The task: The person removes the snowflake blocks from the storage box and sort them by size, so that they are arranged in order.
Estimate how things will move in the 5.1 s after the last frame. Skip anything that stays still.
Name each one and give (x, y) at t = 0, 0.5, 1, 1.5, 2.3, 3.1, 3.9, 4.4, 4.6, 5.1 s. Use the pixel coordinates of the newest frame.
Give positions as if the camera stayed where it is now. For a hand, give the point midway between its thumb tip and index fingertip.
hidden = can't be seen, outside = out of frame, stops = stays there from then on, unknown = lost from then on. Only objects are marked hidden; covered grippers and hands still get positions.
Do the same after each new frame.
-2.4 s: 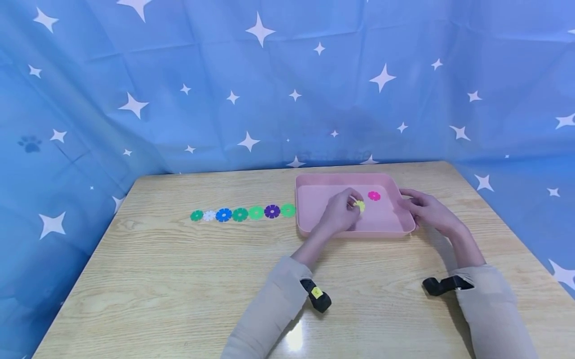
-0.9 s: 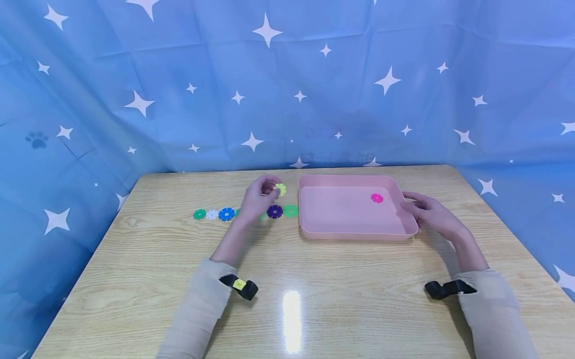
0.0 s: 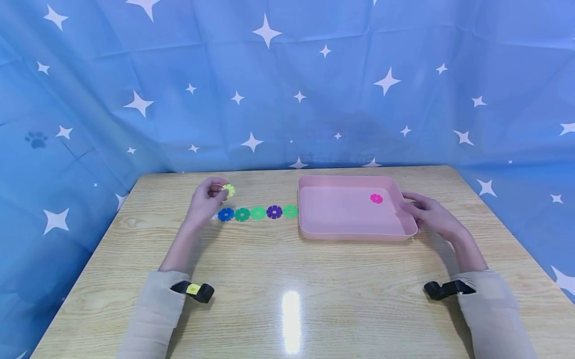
yellow snowflake block: (228, 190) (205, 198) (189, 205) (185, 213) (187, 215) hidden (187, 215) stops
left hand: (234, 187) (209, 194) (193, 202) (189, 210) (191, 211) (212, 197) (272, 194) (304, 196) (316, 198) (344, 205)

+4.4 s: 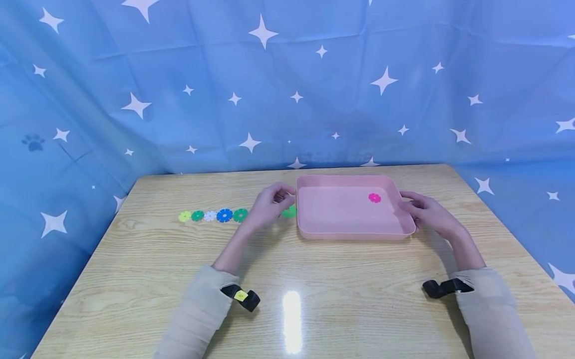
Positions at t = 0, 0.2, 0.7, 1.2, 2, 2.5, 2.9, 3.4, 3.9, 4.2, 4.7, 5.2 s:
pink snowflake block: (375, 197) (375, 197) (375, 197) (375, 197) (375, 197) (374, 201) (369, 205) (365, 204) (364, 202) (363, 203) (355, 199) (331, 191)
left hand: (302, 196) (313, 198) (342, 204) (368, 209) (384, 203) (383, 202) (379, 204) (377, 206) (375, 202) (372, 201) (363, 196) (338, 187)

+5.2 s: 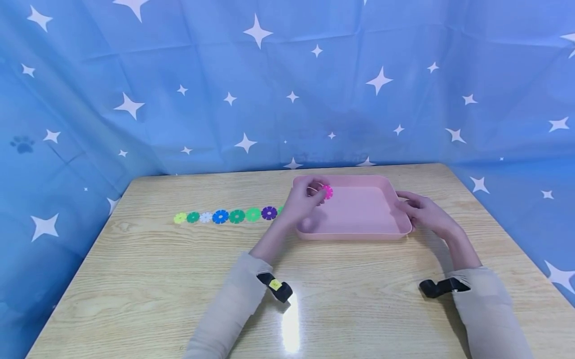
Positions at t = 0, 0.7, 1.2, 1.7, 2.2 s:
pink snowflake block: (327, 191) (269, 189) (219, 199) (178, 206) (165, 215)
left hand: (334, 187) (275, 185) (223, 195) (182, 202) (168, 212)

